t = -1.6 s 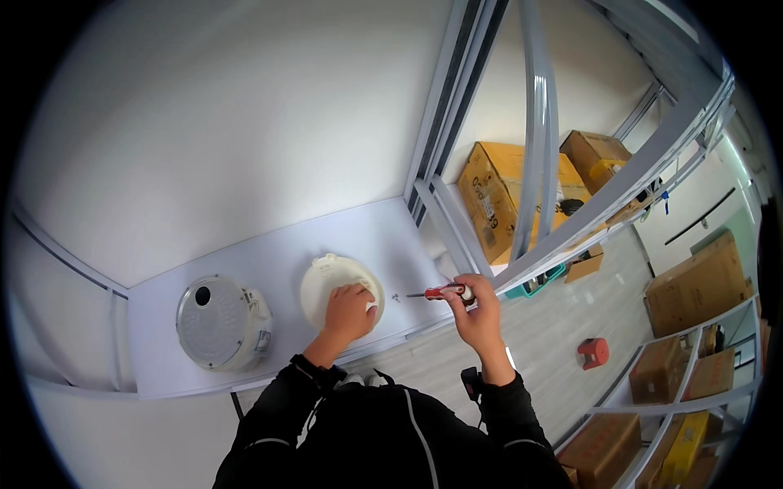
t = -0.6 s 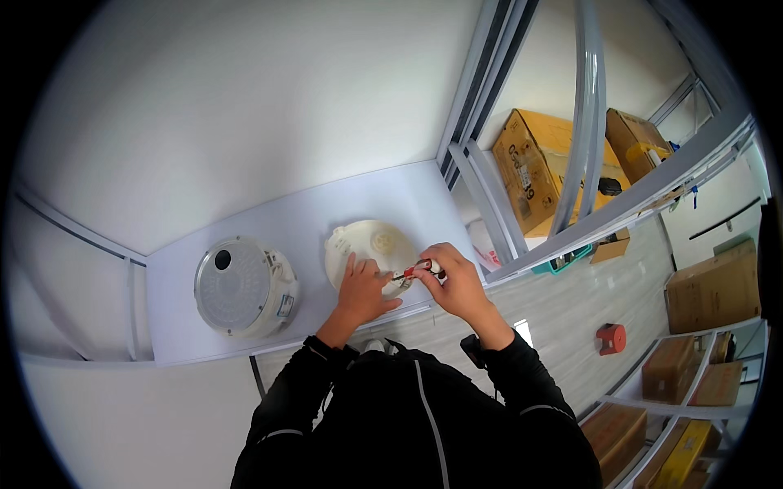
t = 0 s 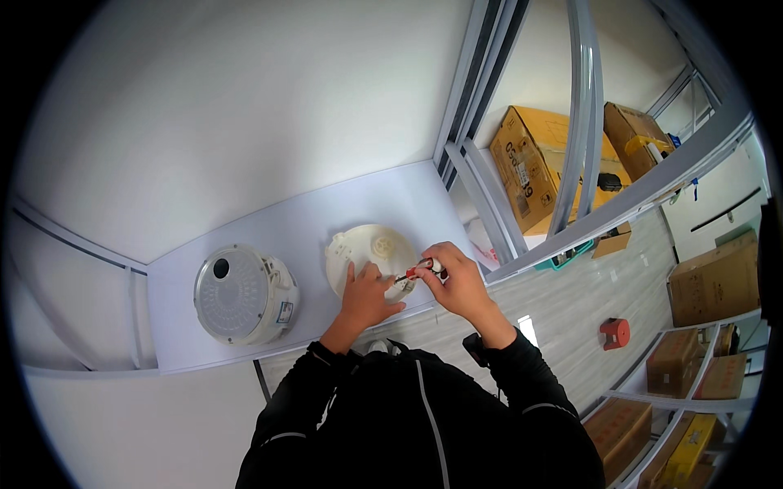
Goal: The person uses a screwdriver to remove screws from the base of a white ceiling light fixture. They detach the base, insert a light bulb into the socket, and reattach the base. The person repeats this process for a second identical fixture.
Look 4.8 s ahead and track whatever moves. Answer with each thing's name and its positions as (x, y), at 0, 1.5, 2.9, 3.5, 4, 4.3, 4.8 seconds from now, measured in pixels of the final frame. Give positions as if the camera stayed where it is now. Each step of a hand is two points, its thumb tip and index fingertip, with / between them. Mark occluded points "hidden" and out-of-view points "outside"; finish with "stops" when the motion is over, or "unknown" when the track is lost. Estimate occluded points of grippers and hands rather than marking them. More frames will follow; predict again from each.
red and black screwdriver: (417, 271) (410, 274) (409, 276) (427, 257) (437, 260) (445, 263) (444, 265)
left hand: (401, 308)/(393, 280) (393, 288)/(395, 282) (388, 289)/(391, 277) (391, 288)/(390, 284) stops
right hand: (419, 272)/(425, 256) (413, 276)/(411, 252) (407, 277)/(407, 257) (426, 262)/(431, 243) (439, 263)/(446, 249) (443, 266)/(452, 252) (443, 269)/(451, 255)

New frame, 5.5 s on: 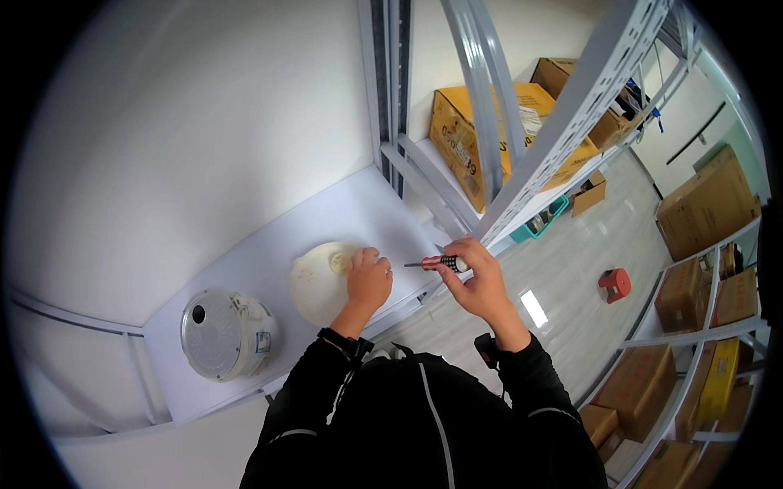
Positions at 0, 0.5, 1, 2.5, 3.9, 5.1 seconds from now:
red and black screwdriver: (438, 263) (433, 260) (398, 268) (399, 265) (442, 271) hidden
small round cream cap: (339, 262) (339, 262) (339, 262) (387, 260) (429, 263) (414, 266)
small white disc: hidden hidden hidden (358, 287) (391, 275) (388, 269)
left hand: (388, 275)/(387, 267) (360, 279)/(340, 256) (360, 307)/(336, 278) (365, 300)/(351, 279) (392, 290)/(386, 266) (381, 285)/(358, 251)
right hand: (439, 267)/(447, 253) (430, 263)/(439, 244) (394, 275)/(384, 264) (389, 274)/(386, 248) (426, 278)/(430, 251) (418, 273)/(417, 258)

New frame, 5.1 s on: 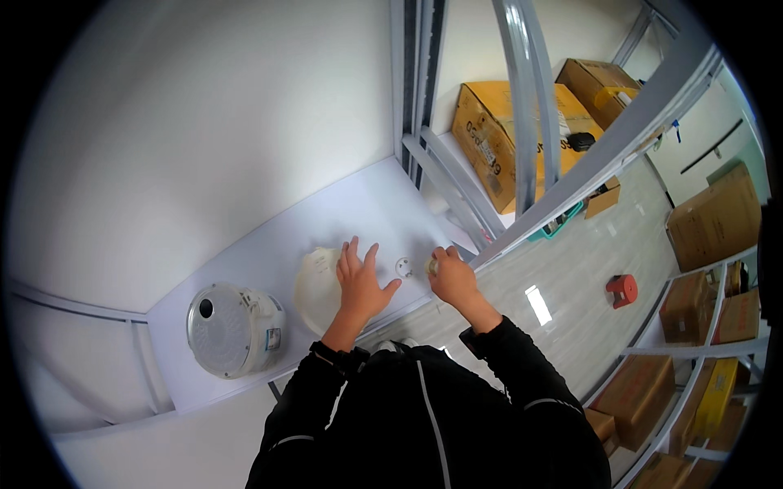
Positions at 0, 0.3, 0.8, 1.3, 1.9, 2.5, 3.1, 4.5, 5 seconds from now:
round white plastic cover: (330, 290) (344, 286) (337, 289) (321, 263) (358, 267) (371, 266) (363, 262) (315, 254) (332, 284)
curved white plastic handle: hidden hidden hidden (331, 273) (379, 297) (380, 299) (382, 301) (362, 259) (362, 259)
small white plastic latch: hidden hidden hidden hidden hidden (406, 253) (396, 240) (411, 246) (385, 282)
left hand: (396, 283)/(374, 246) (386, 322)/(361, 269) (358, 330)/(360, 290) (330, 297)/(320, 278) (343, 324)/(338, 308) (367, 321)/(379, 296) (363, 311)/(362, 283) (328, 297)/(328, 266) (343, 316)/(357, 297)
right hand: (434, 272)/(434, 256) (429, 270)/(427, 254) (424, 268)/(417, 237) (403, 271)/(400, 261) (380, 254)/(394, 211) (391, 277)/(398, 223) (386, 265)/(391, 214) (396, 259)/(404, 235) (395, 287)/(382, 273)

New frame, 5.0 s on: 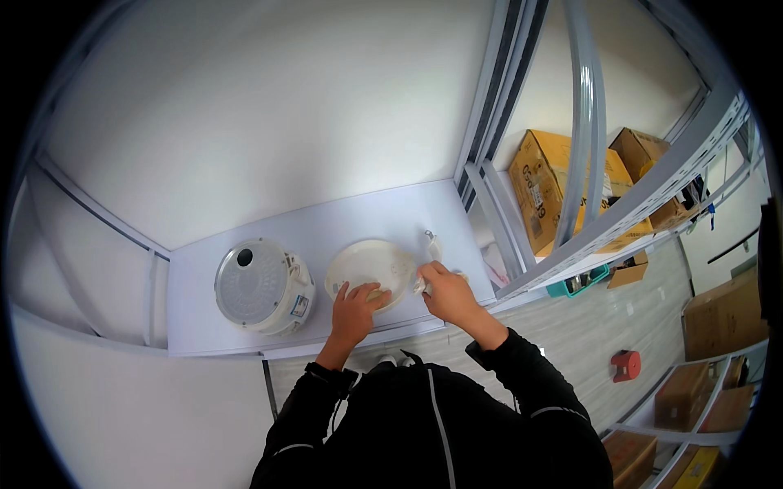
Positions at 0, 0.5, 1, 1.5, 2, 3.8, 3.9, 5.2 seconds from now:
red and black screwdriver: hidden hidden hidden hidden (445, 308) (277, 292) (278, 292) (240, 295)
round white plastic cover: (369, 274) (376, 260) (379, 252) (380, 249) (390, 240) (401, 239) stops
left hand: (369, 307)/(388, 294) (389, 304)/(396, 276) (399, 284)/(392, 259) (378, 293)/(375, 283) (395, 289)/(393, 274) (274, 316)/(274, 310) (274, 316)/(274, 310) (283, 313)/(276, 311)
right hand: (427, 292)/(421, 276) (421, 298)/(414, 285) (413, 289)/(411, 280) (414, 292)/(410, 279) (426, 275)/(424, 263) (277, 297)/(296, 253) (277, 298)/(296, 254) (251, 300)/(229, 262)

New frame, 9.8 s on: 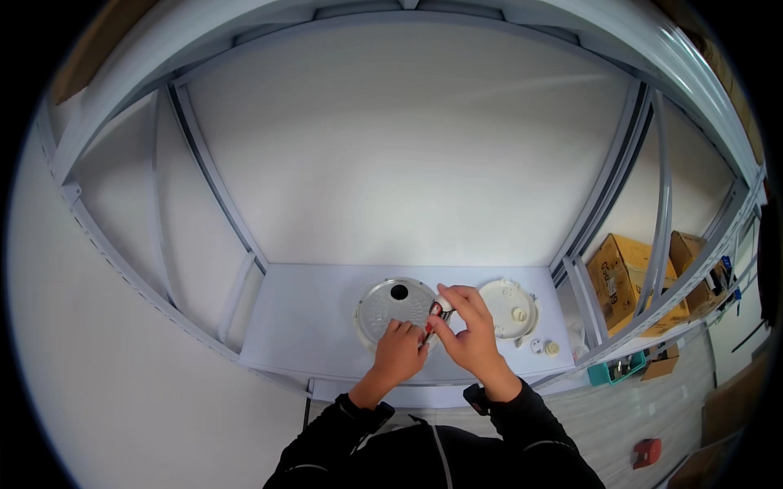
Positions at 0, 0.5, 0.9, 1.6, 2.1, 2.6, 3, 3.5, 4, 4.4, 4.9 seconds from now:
red and black screwdriver: (436, 317) (439, 318) (439, 316) (451, 305) (452, 302) (462, 295) (460, 293) (444, 307) stops
white appliance body with metal plate: (396, 317) (396, 316) (397, 317) (399, 317) (398, 320) (401, 321) (409, 310) stops
left hand: (424, 347)/(419, 341) (425, 346)/(420, 340) (426, 346)/(419, 341) (429, 341)/(420, 339) (426, 335)/(417, 331) (397, 352)/(394, 342) (424, 344)/(413, 338) (426, 337)/(421, 333) stops
right hand: (434, 320)/(439, 288) (431, 324)/(443, 291) (439, 317)/(444, 283) (452, 310)/(467, 275) (452, 307)/(466, 272) (461, 302)/(496, 263) (458, 305)/(494, 264) (442, 316)/(457, 280) (439, 320)/(447, 287) (438, 319)/(447, 286) (437, 316)/(438, 289)

